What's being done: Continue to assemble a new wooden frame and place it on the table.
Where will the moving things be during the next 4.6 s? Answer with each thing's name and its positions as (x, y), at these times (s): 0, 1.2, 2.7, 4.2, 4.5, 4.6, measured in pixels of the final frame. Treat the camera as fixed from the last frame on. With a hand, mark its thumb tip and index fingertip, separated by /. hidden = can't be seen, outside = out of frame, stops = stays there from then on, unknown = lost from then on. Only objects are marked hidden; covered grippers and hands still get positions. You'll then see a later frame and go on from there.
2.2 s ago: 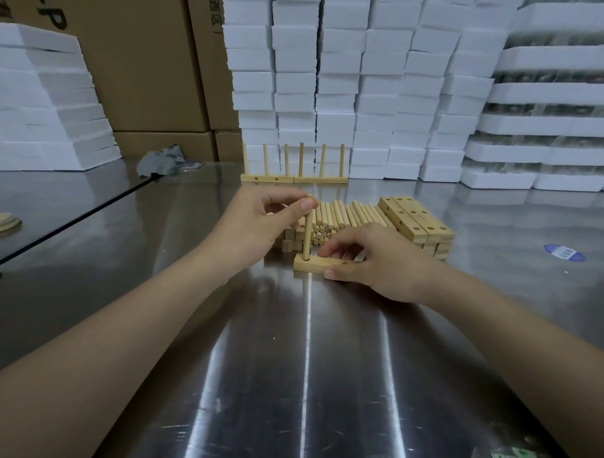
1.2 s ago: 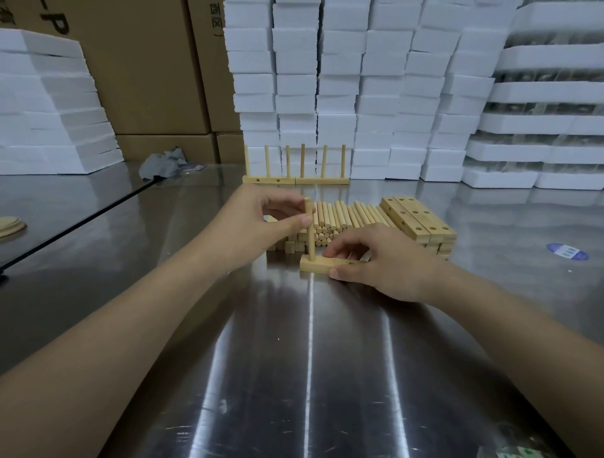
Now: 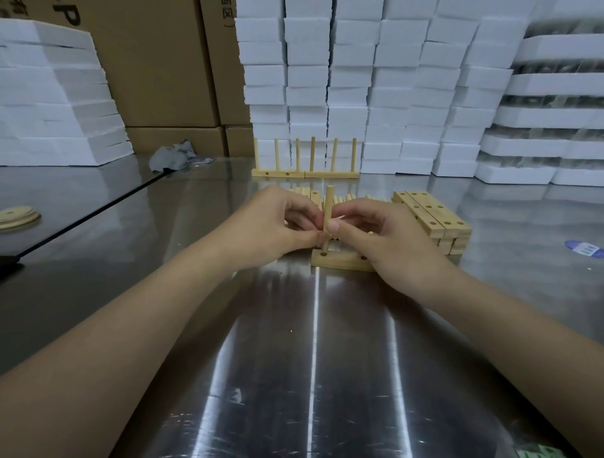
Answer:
wooden base bar with three holes: (357, 263) (357, 263) (357, 263) (374, 272) stops
wooden dowel: (327, 218) (335, 228) (339, 233) (329, 233) stops
left hand: (325, 238)/(326, 233) (340, 246)/(340, 246) (351, 239)/(337, 264) (358, 260)/(338, 256) (329, 173)/(342, 202) (314, 169)/(328, 183)
right hand: (331, 224)/(328, 221) (330, 218)/(328, 211) (330, 215)/(339, 220) (383, 225)/(379, 212) (401, 179)/(401, 173) (391, 185)/(394, 181)

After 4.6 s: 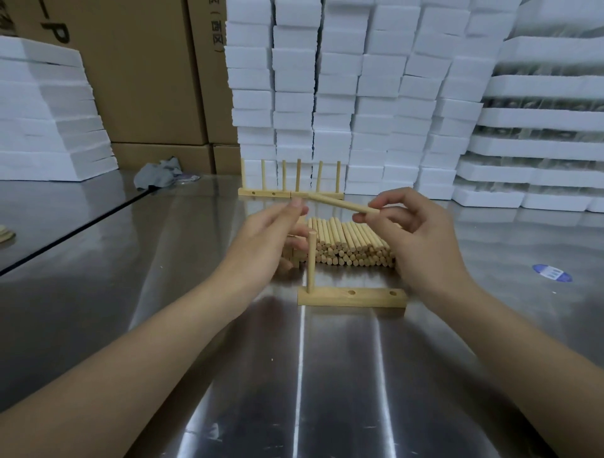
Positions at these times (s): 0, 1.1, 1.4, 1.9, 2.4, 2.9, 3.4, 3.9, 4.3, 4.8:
wooden dowel: (343, 204) (333, 214) (333, 213) (340, 213) (354, 260) (353, 264) stops
left hand: (297, 198)/(311, 210) (299, 222)/(300, 209) (296, 220)/(302, 210) (299, 217)/(306, 213) (311, 224)/(324, 225) (309, 222)/(331, 245) (308, 224)/(328, 265) (313, 238)/(313, 259) stops
right hand: (370, 214)/(373, 211) (359, 215)/(364, 205) (364, 217)/(366, 205) (371, 200)/(360, 204) (353, 233)/(356, 247) (350, 245)/(353, 253) (349, 232)/(328, 259) (349, 236)/(352, 266) (353, 232)/(356, 263) (352, 227)/(356, 264)

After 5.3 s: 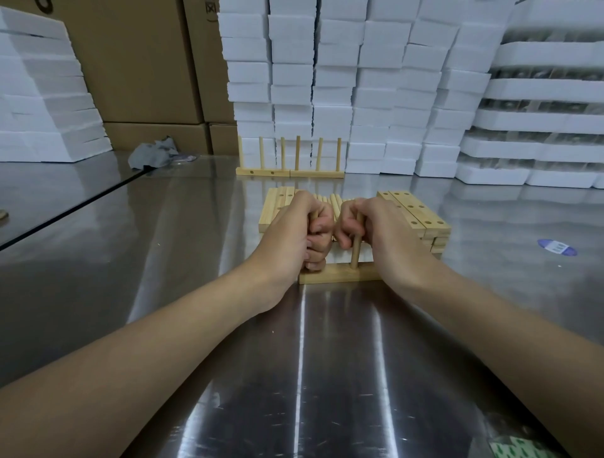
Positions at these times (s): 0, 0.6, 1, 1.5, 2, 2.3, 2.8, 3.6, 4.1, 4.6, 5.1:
wooden base bar with three holes: (351, 273) (347, 271) (321, 265) (321, 263) (323, 263) (327, 260) (319, 262) stops
wooden dowel: (309, 234) (303, 233) (275, 227) (275, 226) (276, 226) (282, 227) (285, 229) (278, 230) stops
wooden dowel: (358, 240) (352, 234) (324, 229) (325, 229) (326, 228) (329, 226) (320, 228) stops
wooden dowel: hidden hidden hidden hidden hidden (348, 176) (338, 182) (375, 228) (362, 231) (361, 234) (367, 233)
left hand: (314, 213)/(312, 228) (308, 214)/(306, 226) (280, 201)/(278, 219) (281, 200)/(280, 219) (282, 200)/(281, 221) (289, 193)/(298, 219) (301, 185)/(306, 180) (290, 197)/(308, 205) (290, 197)/(304, 206) (297, 195)/(301, 209) (301, 198)/(303, 214)
right hand: (356, 203)/(356, 236) (391, 173)/(355, 204) (388, 206)/(376, 202) (354, 228)/(352, 202) (348, 215)/(346, 211) (385, 171)/(378, 165) (362, 184)/(361, 173) (369, 189)/(374, 206) (357, 202)/(360, 212) (351, 225)/(362, 233) (354, 237)/(369, 241)

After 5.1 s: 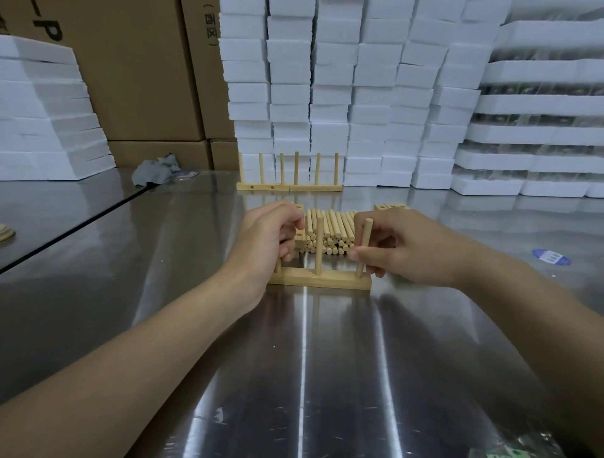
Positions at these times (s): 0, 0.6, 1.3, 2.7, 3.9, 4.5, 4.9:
left hand: (300, 215)/(301, 231) (288, 212)/(297, 229) (286, 216)/(298, 224) (287, 216)/(286, 235) (289, 219)/(286, 238) (294, 218)/(289, 239) (289, 214)/(290, 234)
right hand: (351, 252)/(365, 255) (368, 216)/(353, 226) (369, 225)/(375, 233) (337, 226)/(373, 241) (349, 226)/(380, 238) (368, 217)/(383, 237) (348, 235)/(353, 239)

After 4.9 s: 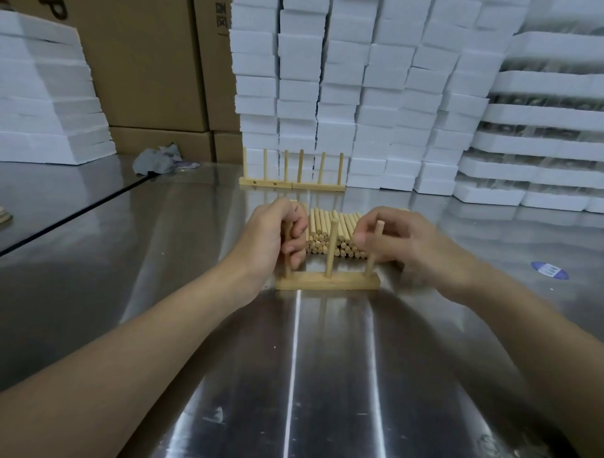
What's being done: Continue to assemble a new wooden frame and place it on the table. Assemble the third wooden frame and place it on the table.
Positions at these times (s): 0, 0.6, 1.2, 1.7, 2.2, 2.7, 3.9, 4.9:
wooden base bar with three holes: (327, 281) (322, 193) (397, 202) (378, 190) (374, 189) stops
wooden dowel: (287, 248) (281, 131) (378, 173) (362, 167) (359, 167) (355, 167) stops
wooden dowel: (331, 248) (329, 146) (400, 180) (382, 170) (379, 169) (375, 169) stops
wooden dowel: (374, 248) (381, 165) (425, 187) (403, 172) (398, 172) stops
left hand: (297, 215)/(296, 236) (207, 175)/(220, 182) (253, 197)/(260, 218) (255, 197)/(259, 222) (253, 200)/(255, 223) (252, 201)/(254, 224) (249, 201)/(255, 223) (315, 247)/(312, 221)
right hand: (354, 239)/(358, 243) (359, 214)/(359, 205) (409, 211)/(412, 208) (392, 199)/(392, 193) (391, 194)/(396, 189) (389, 193)/(393, 189) (410, 183)/(414, 185) (465, 230)/(459, 230)

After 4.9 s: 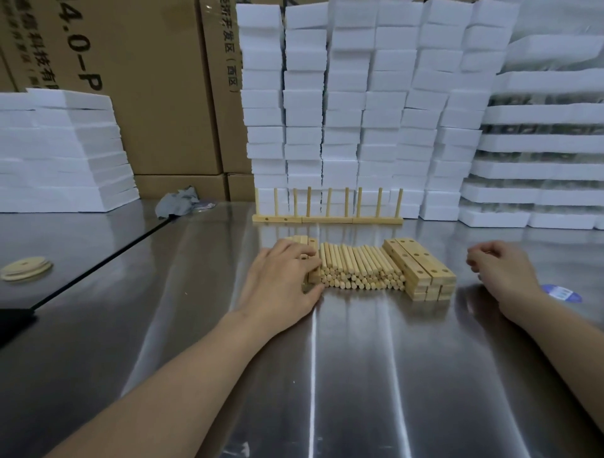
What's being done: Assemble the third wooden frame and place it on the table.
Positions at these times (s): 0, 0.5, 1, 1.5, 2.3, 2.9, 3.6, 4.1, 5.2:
darker wooden bar with holes: (312, 257) (294, 221) (347, 290) (348, 320) (340, 319) (345, 318) (355, 313) (355, 311) (348, 316)
left hand: (327, 281)/(323, 256) (278, 217)/(283, 208) (315, 255)/(315, 263) (304, 265)/(275, 290) (253, 261)/(274, 264) (262, 262)/(260, 270) (331, 312)/(325, 309) (325, 300)/(319, 305) (310, 272)/(304, 288)
right hand: (472, 256)/(466, 256) (462, 254)/(455, 256) (460, 255)/(455, 256) (460, 254)/(454, 257) (330, 324)/(324, 313) (335, 319)/(329, 310) (376, 322)/(373, 312) (374, 317)/(373, 313) (364, 280)/(360, 255)

